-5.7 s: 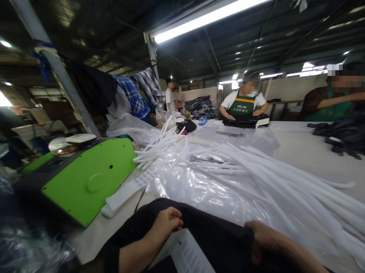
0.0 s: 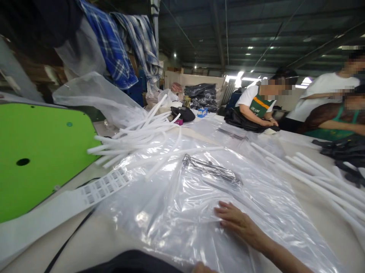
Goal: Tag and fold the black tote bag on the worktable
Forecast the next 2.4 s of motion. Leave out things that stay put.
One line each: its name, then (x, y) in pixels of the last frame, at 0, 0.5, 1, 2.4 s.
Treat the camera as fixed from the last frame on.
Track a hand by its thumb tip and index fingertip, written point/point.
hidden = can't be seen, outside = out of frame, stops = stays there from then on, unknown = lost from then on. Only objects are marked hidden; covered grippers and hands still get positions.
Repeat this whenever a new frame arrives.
clear plastic packaging bag: (202, 201) (200, 202) (200, 208) (221, 215)
right hand: (220, 222)/(214, 217) (229, 219)/(231, 226) (244, 216)/(250, 225) (268, 254)/(268, 261)

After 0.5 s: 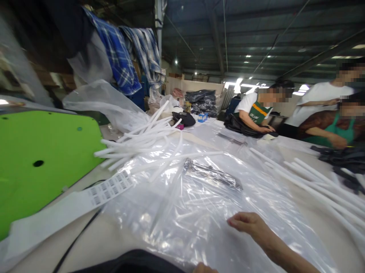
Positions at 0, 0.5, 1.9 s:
clear plastic packaging bag: (202, 205) (203, 211) (223, 217)
right hand: (231, 222)/(233, 229) (245, 219)/(251, 228) (268, 255)/(268, 263)

